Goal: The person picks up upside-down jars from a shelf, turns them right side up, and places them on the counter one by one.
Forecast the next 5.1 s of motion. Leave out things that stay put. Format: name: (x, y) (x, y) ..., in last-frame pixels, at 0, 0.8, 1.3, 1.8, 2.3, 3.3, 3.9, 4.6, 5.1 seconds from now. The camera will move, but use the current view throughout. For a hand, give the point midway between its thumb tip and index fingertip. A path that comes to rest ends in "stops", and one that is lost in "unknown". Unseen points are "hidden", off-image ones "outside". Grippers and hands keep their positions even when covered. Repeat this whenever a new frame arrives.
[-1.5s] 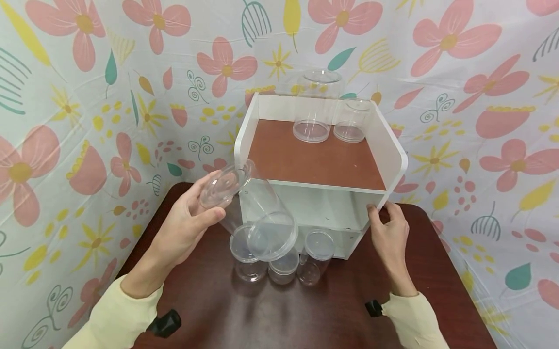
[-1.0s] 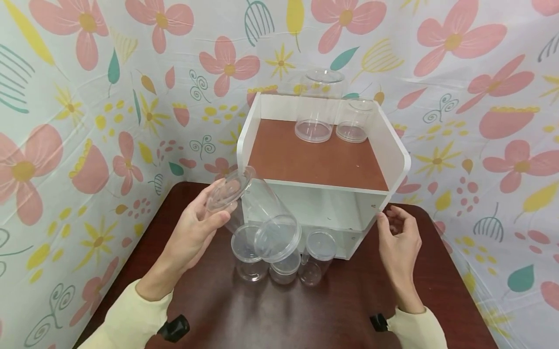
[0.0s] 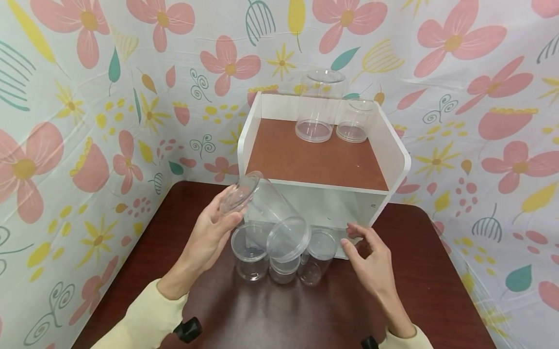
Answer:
tall clear plastic jar with lid: (265, 216) (288, 219) (296, 220) (302, 223) (309, 225) (332, 231) (352, 231) (380, 226) (396, 224)
left hand: (248, 198) (267, 202) (276, 202) (281, 205) (282, 210) (256, 202) (251, 192) (257, 187) (260, 185)
right hand: (354, 233) (335, 243) (328, 247) (327, 247) (335, 245) (369, 235) (395, 230) (426, 222) (445, 221)

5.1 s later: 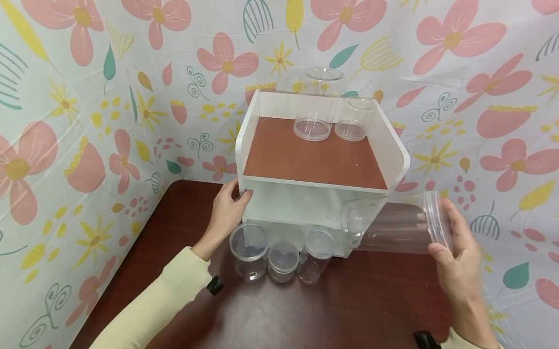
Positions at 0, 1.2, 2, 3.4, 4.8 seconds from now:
tall clear plastic jar with lid: (395, 223) (392, 236) (372, 248) (351, 261) (346, 264)
right hand: (444, 219) (424, 229) (396, 239) (372, 253) (366, 256)

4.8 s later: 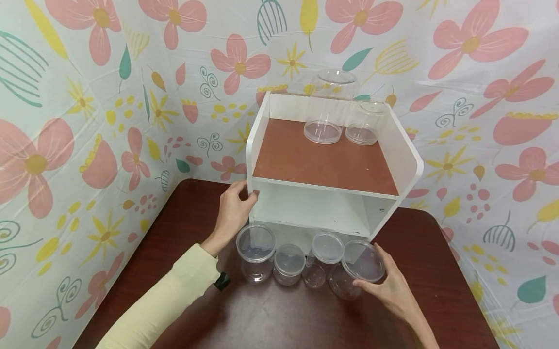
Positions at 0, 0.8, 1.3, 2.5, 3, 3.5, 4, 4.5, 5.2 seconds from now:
tall clear plastic jar with lid: (329, 108) (329, 108) (329, 108) (329, 108) (329, 108) (329, 108) (327, 106) (329, 107) (344, 111)
right hand: (374, 262) (394, 247) (446, 214) (393, 110) (365, 99) (352, 87) (340, 84) (345, 84) (366, 93)

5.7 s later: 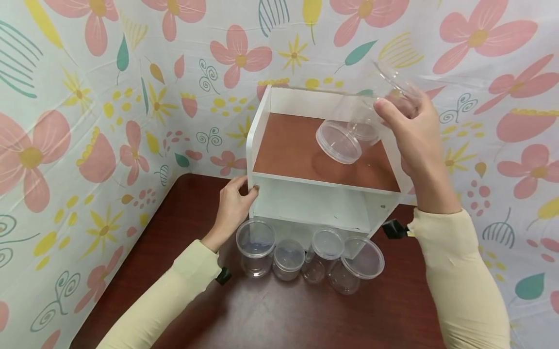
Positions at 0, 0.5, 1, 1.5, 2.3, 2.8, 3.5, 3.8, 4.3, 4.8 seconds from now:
tall clear plastic jar with lid: (367, 115) (379, 135) (387, 154) (395, 175) (391, 206) (375, 217) (357, 223) (350, 225) (336, 227) (328, 228)
left hand: (266, 182) (266, 183) (266, 182) (266, 182) (267, 183) (267, 183) (255, 194) (264, 209) (287, 230) (298, 238)
right hand: (396, 93) (407, 115) (421, 137) (427, 159) (428, 194) (412, 202) (393, 212) (385, 213) (371, 215) (366, 216)

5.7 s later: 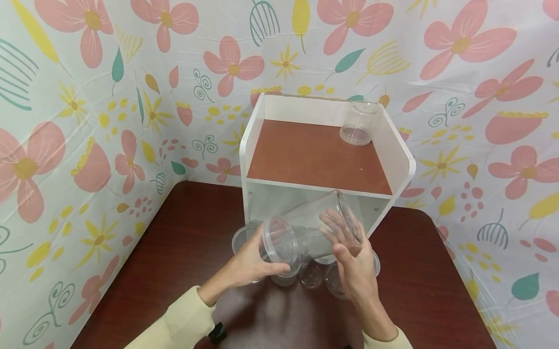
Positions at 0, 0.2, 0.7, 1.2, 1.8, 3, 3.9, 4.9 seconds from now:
tall clear plastic jar with lid: (311, 232) (306, 229) (288, 221) (270, 221) (235, 215) (190, 205) (207, 228) (216, 247)
left hand: (295, 243) (290, 238) (268, 228) (246, 219) (214, 207) (180, 193) (206, 219) (219, 235)
right hand: (349, 222) (349, 222) (383, 216) (392, 206) (387, 207) stops

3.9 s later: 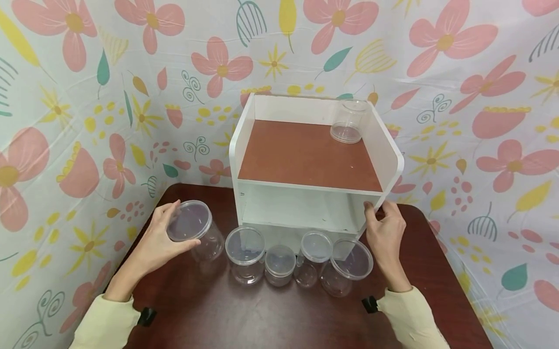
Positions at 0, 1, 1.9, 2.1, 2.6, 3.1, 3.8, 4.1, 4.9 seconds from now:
tall clear plastic jar with lid: (198, 230) (209, 249) (211, 251) stops
left hand: (198, 221) (212, 237) (215, 241) (215, 242) (215, 237) (213, 230) (220, 218) (235, 216) (286, 176)

